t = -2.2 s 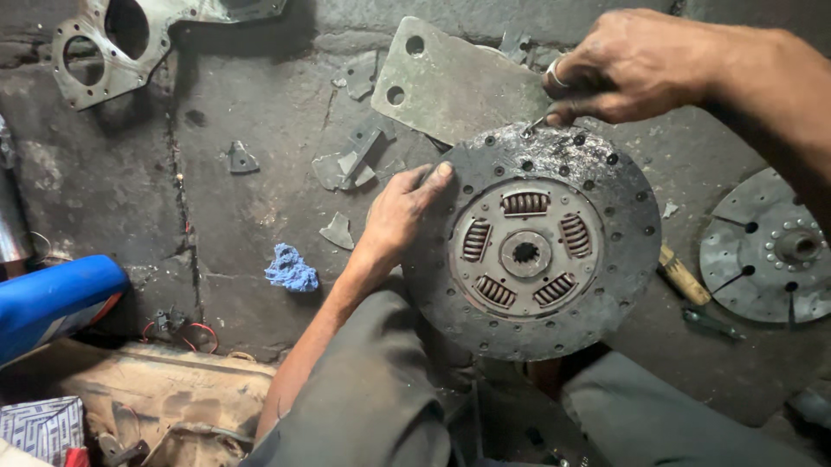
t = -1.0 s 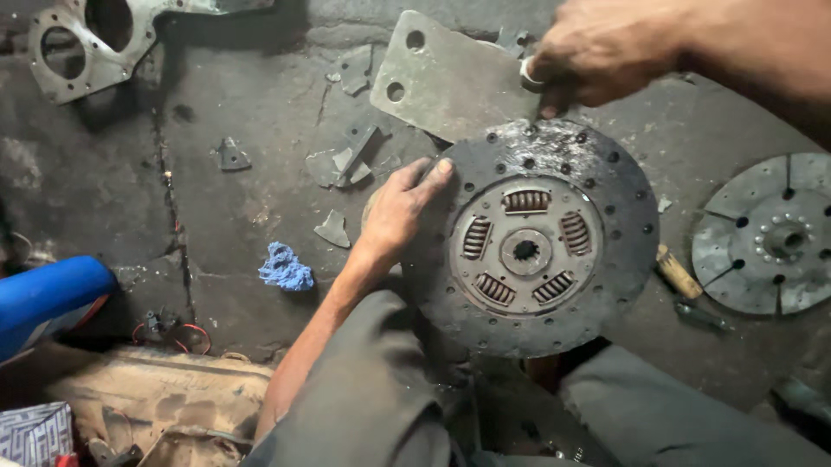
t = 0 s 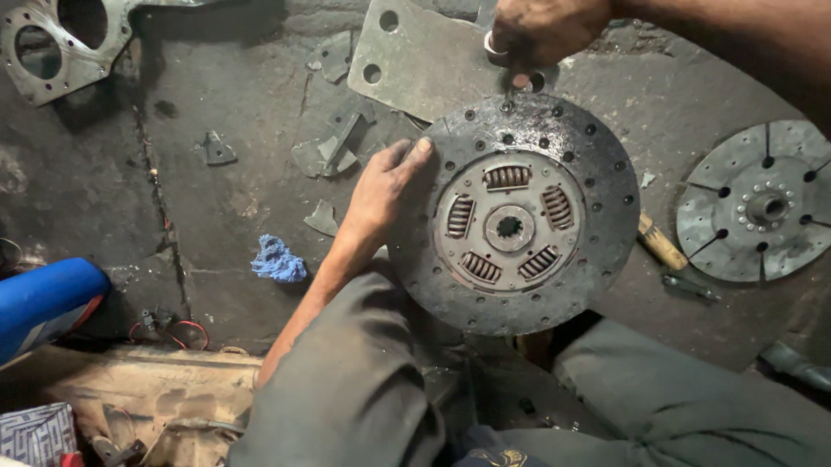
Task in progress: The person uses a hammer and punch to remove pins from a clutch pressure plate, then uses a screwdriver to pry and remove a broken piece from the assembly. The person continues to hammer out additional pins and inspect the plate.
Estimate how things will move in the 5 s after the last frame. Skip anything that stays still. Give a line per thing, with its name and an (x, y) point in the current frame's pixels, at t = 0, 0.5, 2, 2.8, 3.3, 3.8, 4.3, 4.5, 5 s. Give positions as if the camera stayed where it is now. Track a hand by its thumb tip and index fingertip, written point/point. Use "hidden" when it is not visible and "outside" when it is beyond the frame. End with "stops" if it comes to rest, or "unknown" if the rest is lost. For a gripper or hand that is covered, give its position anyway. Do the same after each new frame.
clutch disc with five springs: (510, 223) (509, 222) (516, 220) (519, 221) (516, 216) (484, 221) (485, 229) stops
small green-handled screwdriver: (510, 82) (515, 78) (537, 98) (659, 99) (641, 214) (573, 258) (530, 274) (527, 274) (514, 274)
left hand: (428, 140)/(430, 168) (427, 139)/(426, 161) (431, 144)/(404, 141) (431, 144)/(404, 137) (451, 249)/(449, 235) (475, 253)/(497, 233) (470, 252)/(484, 223) (465, 254)/(484, 223) (461, 256)/(480, 226)
right hand: (511, 78)/(528, 71) (516, 67)/(518, 71) (516, 95)/(547, 83) (625, 84)/(628, 92) (616, 217)/(613, 209) (569, 254)/(547, 230) (552, 294)/(531, 265) (551, 286)/(526, 261) (550, 283)/(505, 259)

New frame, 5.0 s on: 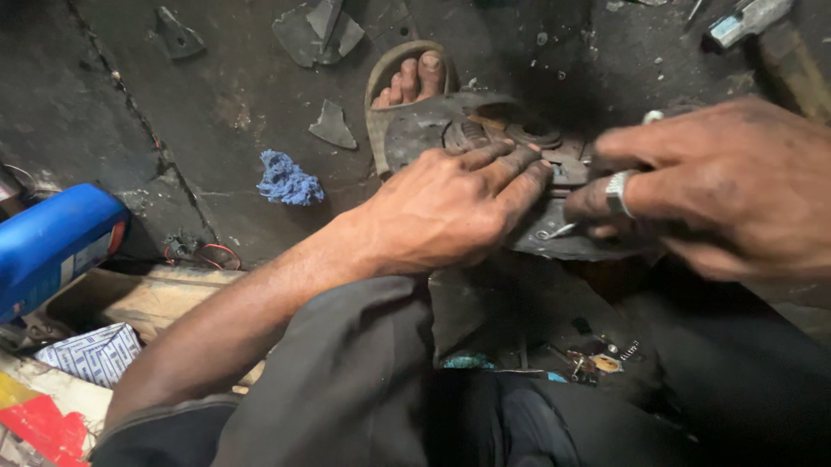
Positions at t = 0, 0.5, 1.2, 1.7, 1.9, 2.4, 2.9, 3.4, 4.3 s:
small green-handled screwdriver: (582, 224) (573, 226) (586, 206) (563, 218) (560, 220) (581, 220) (604, 208) (594, 207) hidden
left hand: (502, 207)/(535, 160) (496, 201)/(529, 151) (505, 197)/(530, 155) (503, 199)/(517, 161) (500, 198)/(526, 153) stops
right hand: (638, 241)/(570, 204) (621, 255)/(592, 209) (609, 182)/(583, 190) (547, 172)/(558, 169) (572, 218)/(593, 202) (601, 227)/(616, 206) (592, 228)/(571, 203) (655, 231)/(582, 183) (604, 272)/(614, 242)

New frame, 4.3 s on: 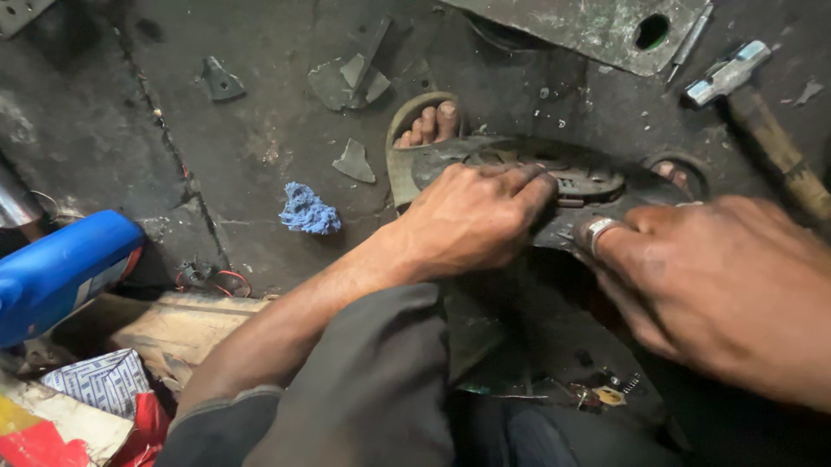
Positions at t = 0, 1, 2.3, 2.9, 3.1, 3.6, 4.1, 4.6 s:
small green-handled screwdriver: hidden (606, 240) hidden hidden (603, 267) (613, 231) (577, 222) (575, 222)
right hand: (614, 283)/(620, 257) (643, 275)/(618, 223) (636, 276)/(620, 245) (645, 316)/(601, 253) (629, 315)/(585, 245) (688, 288)/(617, 215) (653, 266)/(579, 205) (643, 230)/(590, 211)

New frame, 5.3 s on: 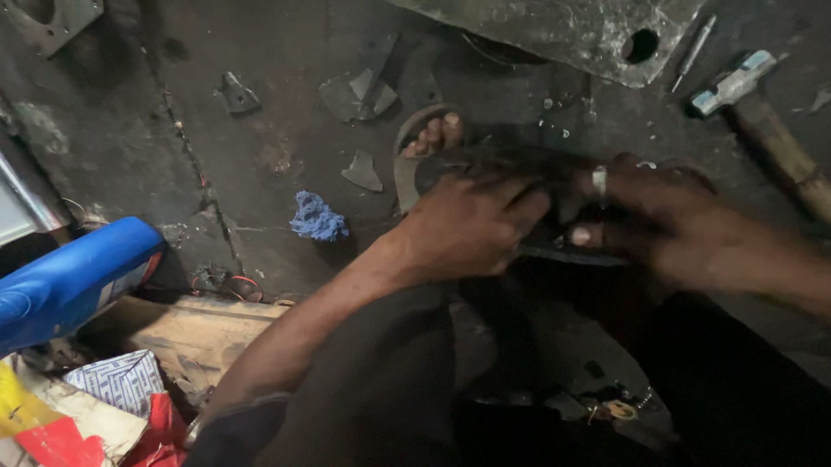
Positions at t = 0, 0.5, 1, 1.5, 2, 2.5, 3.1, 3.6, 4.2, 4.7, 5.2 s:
small green-handled screwdriver: (570, 234) (565, 232) (572, 231) (562, 234) (574, 234) (568, 244) (577, 241) (566, 241) (579, 244) (593, 246) (573, 247)
left hand: (514, 224)/(532, 198) (524, 221)/(544, 183) (528, 219)/(542, 192) (525, 213)/(528, 201) (522, 217)/(543, 188) (524, 234)/(534, 213) (526, 227)/(545, 200) (525, 231)/(544, 200) (534, 228)/(551, 202) (534, 233)/(548, 211) (530, 232)/(541, 210)
right hand: (593, 237)/(588, 198) (558, 212)/(578, 175) (564, 149)/(580, 214) (548, 209)/(554, 201) (591, 246)/(606, 221) (585, 246)/(569, 240) (578, 228)/(574, 211) (569, 231)/(565, 223) (570, 182)/(577, 218) (595, 204)/(583, 194) (580, 228)/(577, 239)

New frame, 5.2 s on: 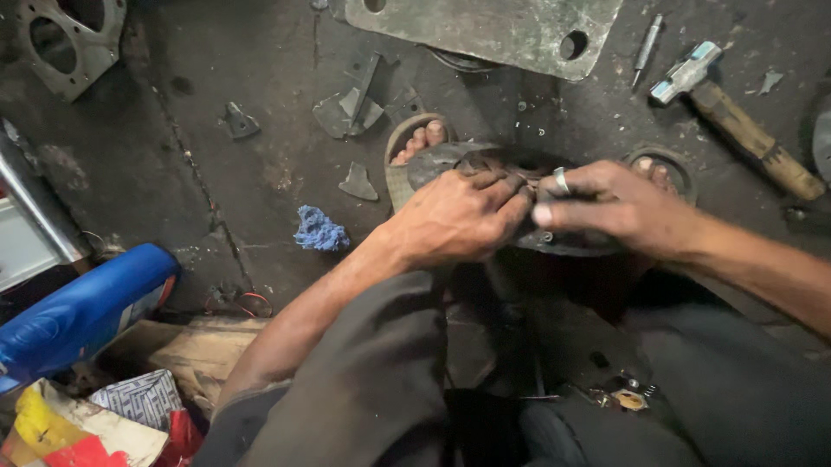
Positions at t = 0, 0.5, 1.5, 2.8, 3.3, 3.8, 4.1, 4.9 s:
clutch disc with five springs: (530, 192) (522, 184) (527, 194) (534, 188) (534, 180) (556, 221) (545, 207) (550, 202)
small green-handled screwdriver: (549, 232) (519, 231) (633, 144) (629, 124) (639, 130) hidden hidden hidden
left hand: (508, 222)/(515, 200) (503, 222)/(514, 195) (504, 218)/(511, 194) (497, 214)/(514, 185) (453, 207)/(471, 154) (446, 158)/(433, 128) (456, 97)/(441, 127) (447, 89)/(456, 118)
right hand: (556, 215)/(557, 228) (547, 229)/(533, 217) (639, 146)/(645, 123) (656, 148)/(630, 123) (652, 191)/(607, 164) (721, 153)/(713, 146) (698, 100)/(681, 108) (707, 108)/(682, 106)

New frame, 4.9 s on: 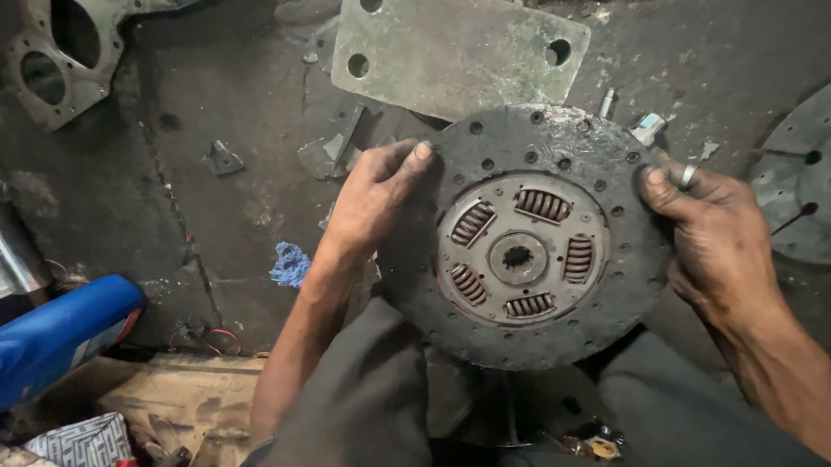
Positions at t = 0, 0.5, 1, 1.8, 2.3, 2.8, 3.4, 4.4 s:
clutch disc with five springs: (519, 250) (506, 253) (480, 186) (458, 185) (504, 199) (488, 199) (428, 208) (417, 109)
left hand: (428, 149)/(436, 171) (422, 135)/(411, 161) (330, 155)/(338, 149) (295, 128)/(314, 130) (340, 205)/(361, 207) (322, 198)/(341, 192) (265, 196)/(291, 225) outside/(257, 12)
right hand: (650, 176)/(631, 172) (640, 187)/(625, 190) (642, 173)/(625, 157) (615, 168)/(593, 150) (649, 123)/(634, 130) (642, 134)/(616, 126) (579, 143)/(557, 131) (572, 174)/(543, 168)

